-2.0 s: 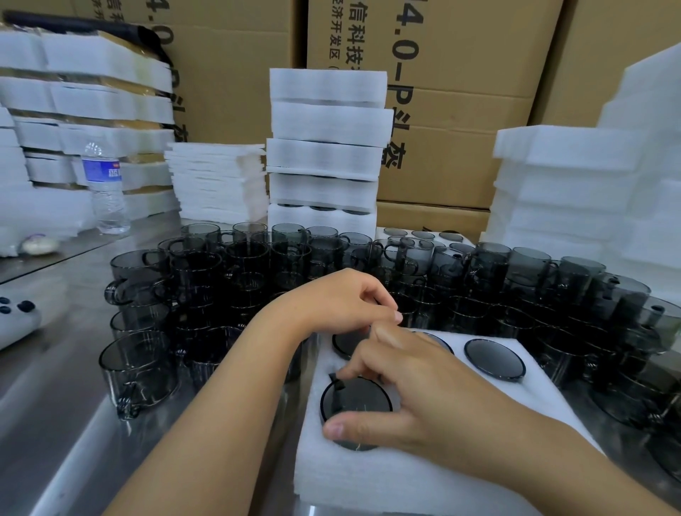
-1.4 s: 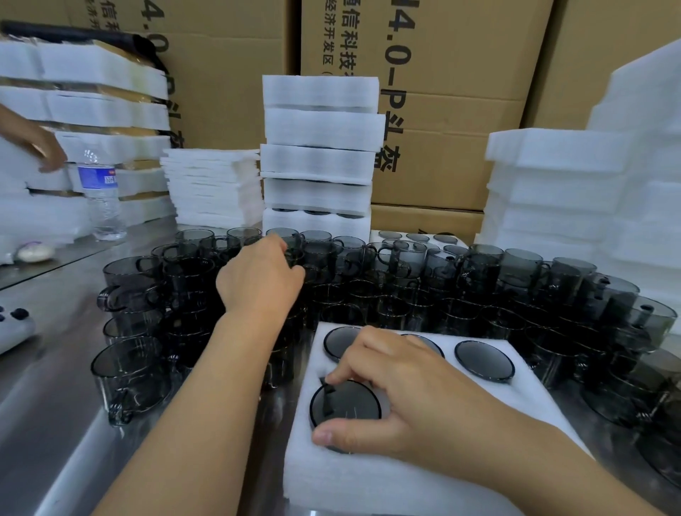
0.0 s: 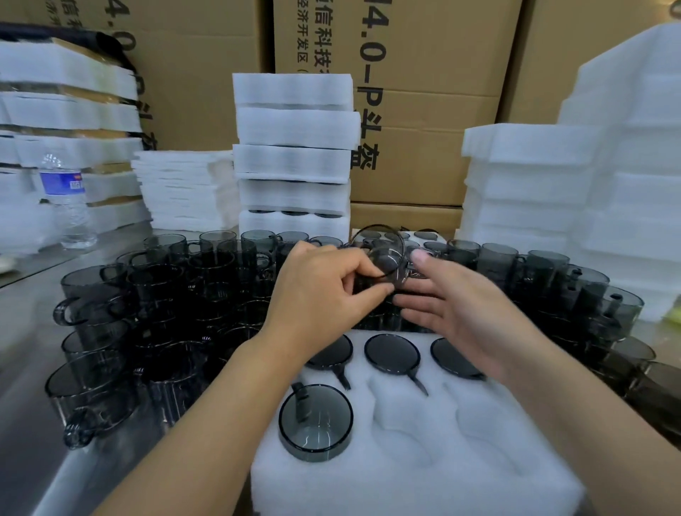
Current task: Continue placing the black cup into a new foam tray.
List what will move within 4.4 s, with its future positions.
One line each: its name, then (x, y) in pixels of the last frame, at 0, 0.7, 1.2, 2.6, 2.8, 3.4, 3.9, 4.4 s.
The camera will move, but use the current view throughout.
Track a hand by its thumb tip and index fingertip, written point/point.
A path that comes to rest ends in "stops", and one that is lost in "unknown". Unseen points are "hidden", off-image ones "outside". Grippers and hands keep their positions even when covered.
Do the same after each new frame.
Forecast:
smoky black glass cup: (379, 256) (408, 274) (386, 283) (412, 420) (414, 421) (410, 427) stops
left hand: (391, 285)/(378, 285) (412, 310)/(398, 243) (410, 319)/(389, 257) (382, 374)/(408, 315) (396, 419)/(419, 344) (394, 434)/(419, 349) (391, 429)/(418, 354) (322, 274)/(313, 238)
right hand: (413, 256)/(399, 262) (423, 255)/(409, 262) (394, 277)/(398, 266) (399, 378)/(400, 379) (407, 382)/(403, 382) (395, 410)/(418, 386) (398, 411)/(431, 387) (396, 410)/(437, 385)

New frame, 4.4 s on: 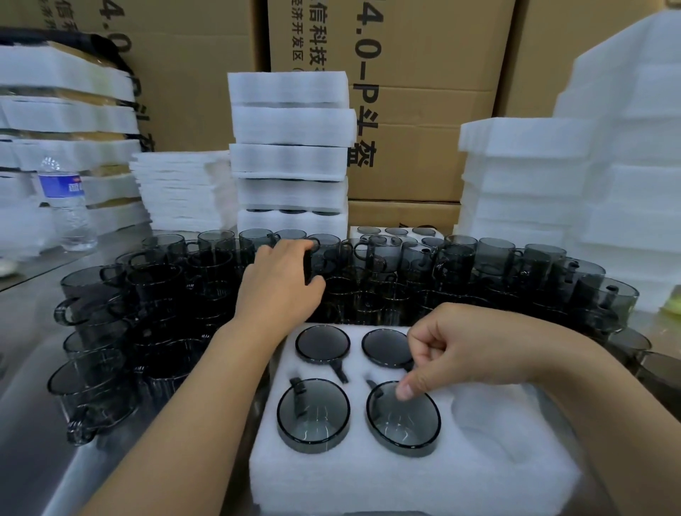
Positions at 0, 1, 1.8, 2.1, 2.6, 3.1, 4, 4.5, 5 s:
smoky black glass cup: hidden (320, 261) (399, 285) (401, 286) (405, 285) (393, 307) (496, 406) hidden hidden
left hand: (319, 271)/(310, 235) (314, 261)/(321, 252) (367, 307)/(380, 300) (355, 272)/(384, 261) (372, 262)/(370, 268) (368, 267)/(366, 288) (411, 360)/(412, 315) unknown
right hand: (392, 402)/(433, 377) (383, 367)/(434, 362) (405, 313)/(382, 232) (391, 310)/(394, 234) (399, 274)/(423, 264) (382, 329)/(372, 252) (538, 447)/(455, 379) unknown

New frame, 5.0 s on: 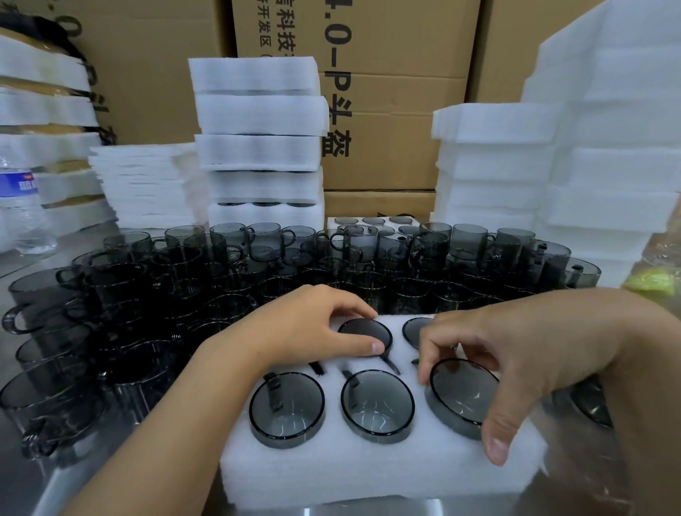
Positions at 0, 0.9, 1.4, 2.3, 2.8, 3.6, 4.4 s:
white foam tray: (378, 411) (378, 411) (378, 411) (378, 410) (407, 247) (386, 173) (376, 210)
smoky black glass cup: (287, 409) (287, 409) (287, 409) (303, 409) (339, 266) (365, 161) hidden
smoky black glass cup: (378, 405) (378, 405) (378, 405) (378, 405) (413, 233) (401, 170) (379, 201)
smoky black glass cup: hidden hidden hidden (461, 407) (501, 231) (430, 172) (404, 198)

